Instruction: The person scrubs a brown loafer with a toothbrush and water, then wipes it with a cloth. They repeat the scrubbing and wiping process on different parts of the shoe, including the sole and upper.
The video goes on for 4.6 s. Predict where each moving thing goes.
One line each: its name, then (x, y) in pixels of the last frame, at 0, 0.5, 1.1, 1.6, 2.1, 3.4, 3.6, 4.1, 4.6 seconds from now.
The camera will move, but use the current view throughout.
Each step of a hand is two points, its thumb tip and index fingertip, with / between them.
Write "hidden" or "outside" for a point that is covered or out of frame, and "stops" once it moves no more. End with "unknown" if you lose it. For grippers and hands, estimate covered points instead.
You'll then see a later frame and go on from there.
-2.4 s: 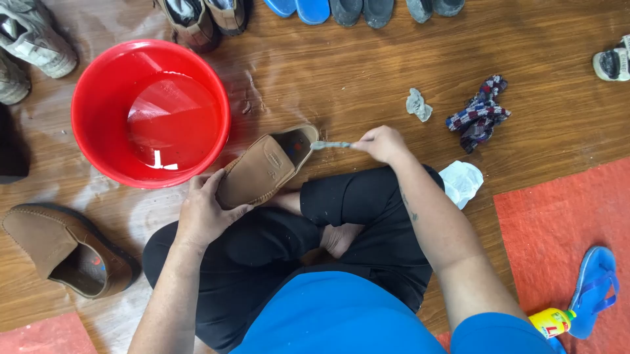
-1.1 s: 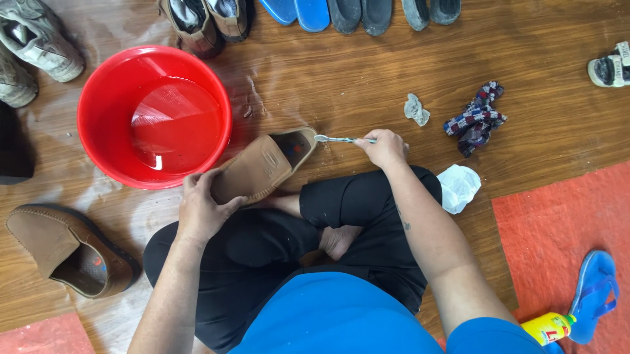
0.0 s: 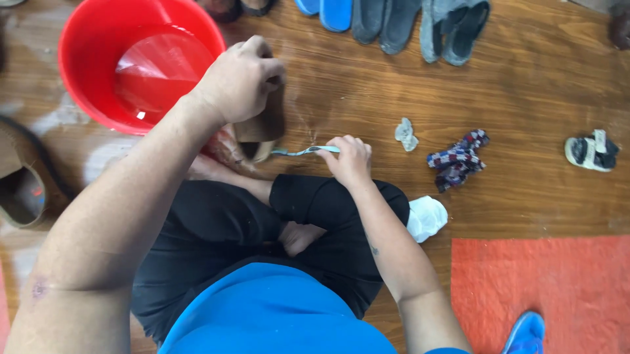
brown loafer: (260, 116) (289, 105) (302, 96) (304, 103) (302, 97) (300, 92) (297, 90) (300, 90) (293, 88)
green and white toothbrush: (309, 150) (337, 132) (342, 138) (347, 125) (339, 134) (321, 123) (313, 140) (308, 143) (306, 148)
left hand: (271, 81)/(275, 81) (295, 85)/(308, 51) (297, 55)/(308, 41) (306, 66)/(318, 49) (296, 60)/(308, 43) (295, 53)/(304, 29) (294, 54)/(295, 27) (301, 62)/(302, 29) (291, 66)/(297, 28)
right hand: (318, 152)/(328, 147) (346, 136)/(353, 140) (360, 144)/(355, 142) (359, 128)/(359, 128) (357, 141)/(354, 142) (339, 149)/(326, 123) (324, 161)/(315, 138) (315, 159)/(308, 146) (310, 157)/(306, 160)

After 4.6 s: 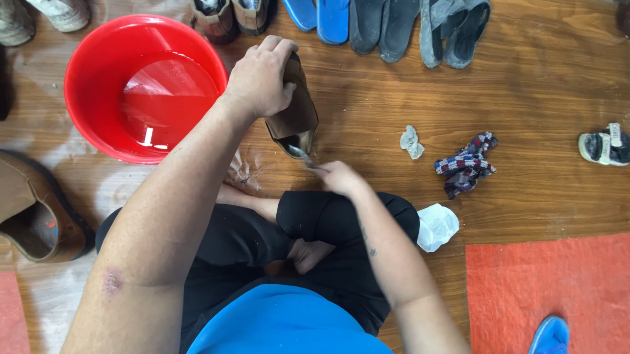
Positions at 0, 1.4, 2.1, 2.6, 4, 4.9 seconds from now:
brown loafer: (293, 108) (294, 108) (297, 108) (284, 103) (267, 102) (257, 107)
green and white toothbrush: (310, 163) (311, 157) (317, 141) (314, 134) (299, 139) (310, 146)
left hand: (290, 86)/(294, 49) (278, 85)/(285, 46) (269, 90)/(284, 51) (258, 89)/(267, 54) (234, 106)/(244, 49) (223, 113)/(221, 57)
right hand: (315, 171)/(311, 175) (324, 175)/(317, 162) (328, 164)/(320, 144) (322, 162)/(319, 142) (309, 161)/(304, 146) (316, 161)/(311, 149)

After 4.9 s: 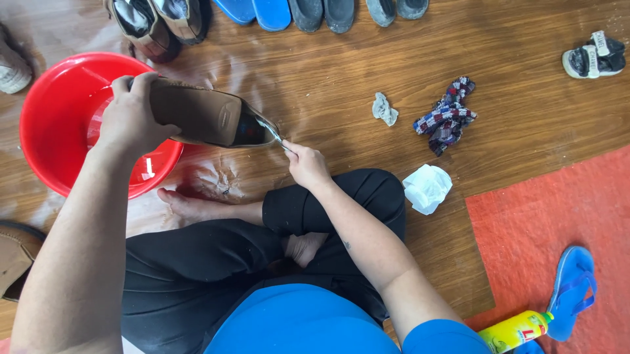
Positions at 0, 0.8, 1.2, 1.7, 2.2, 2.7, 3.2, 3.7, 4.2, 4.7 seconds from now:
brown loafer: (209, 117) (235, 107) (238, 110) (257, 109) (257, 111) (261, 112) (258, 114) stops
green and white toothbrush: (280, 141) (274, 150) (283, 147) (288, 153) (292, 148) (292, 151) (283, 159) (285, 156) (289, 157) (293, 147)
left hand: (176, 132)/(155, 76) (194, 108)/(203, 59) (194, 111)/(209, 62) (220, 103)/(237, 65) (221, 111)/(237, 65) (231, 108)/(246, 65) (243, 113)/(245, 70) (253, 115)/(237, 68) (260, 120)/(240, 69) (242, 132)/(237, 58)
right hand: (289, 154)/(283, 143) (281, 162)/(274, 148) (292, 159)/(286, 147) (307, 169)/(292, 156) (311, 161)/(296, 152) (312, 164)/(306, 169) (293, 164)/(283, 159) (296, 167)/(288, 156) (302, 164)/(295, 156) (310, 157)/(300, 149)

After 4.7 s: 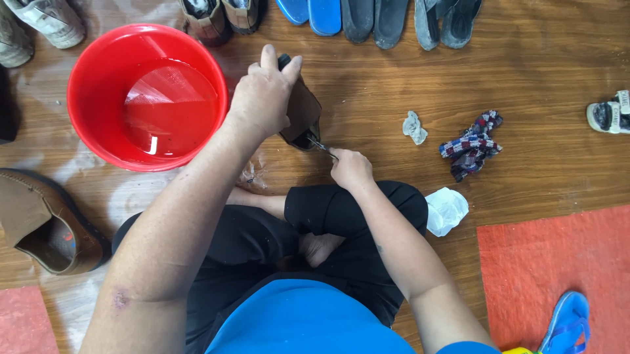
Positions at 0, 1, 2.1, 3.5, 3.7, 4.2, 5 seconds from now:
brown loafer: (301, 106) (290, 105) (268, 114) (272, 121) (268, 106) (280, 122) (282, 126)
green and white toothbrush: (323, 148) (340, 156) (352, 131) stops
left hand: (285, 125)/(296, 54) (291, 115)/(285, 44) (233, 113)/(256, 69) (259, 113)/(271, 82) (261, 96)/(252, 58) (276, 119)/(262, 91) (275, 165)/(279, 160)
right hand: (338, 161)/(328, 151) (358, 172)/(346, 162) (360, 150)/(357, 139) stops

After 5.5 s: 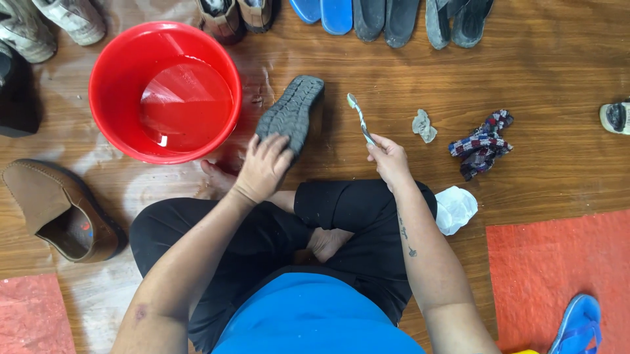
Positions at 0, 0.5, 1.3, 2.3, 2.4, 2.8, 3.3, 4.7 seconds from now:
brown loafer: (289, 120) (277, 70) (269, 119) (285, 110) (289, 112) (287, 116) (274, 112) (281, 113)
green and white toothbrush: (362, 123) (362, 123) (353, 131) (311, 129) (310, 140) (296, 155) (292, 155) (285, 158)
left hand: (288, 160)/(291, 153) (267, 128)/(262, 111) (246, 107)/(235, 83) (289, 81)/(271, 56) (296, 84)/(284, 68) (300, 88)/(281, 84) (278, 89)/(260, 80) (288, 83)/(267, 80)
right hand: (369, 146)/(370, 136) (369, 144)/(369, 135) (362, 150)/(362, 144) (325, 147)/(317, 132) (326, 162)/(313, 143) (304, 160)/(300, 160) (301, 161)/(294, 154) (293, 171)/(286, 161)

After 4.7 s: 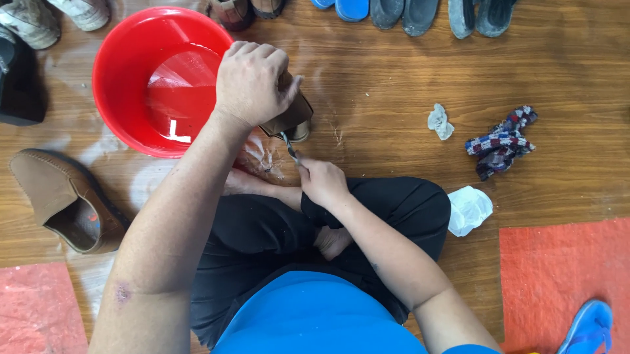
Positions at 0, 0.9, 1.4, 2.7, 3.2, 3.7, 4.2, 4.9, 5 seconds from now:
green and white toothbrush: (293, 153) (295, 155) (305, 152) (312, 150) (308, 150) (311, 146) (313, 147) (295, 157) (295, 156)
left hand: (299, 76)/(276, 73) (289, 71)/(272, 71) (293, 69)/(274, 69) (295, 70)/(274, 71) (305, 74)/(285, 75) (304, 72)/(284, 71) (295, 70)/(274, 76) (291, 65)/(269, 65) (291, 65)/(269, 68)
right hand: (302, 167)/(294, 156) (302, 167)/(295, 157) (313, 169)/(307, 161) (319, 164)/(313, 156) (320, 162)/(315, 165) (321, 158)/(310, 143) (321, 156)/(311, 142) (303, 168)/(293, 159) (303, 171)/(297, 157)

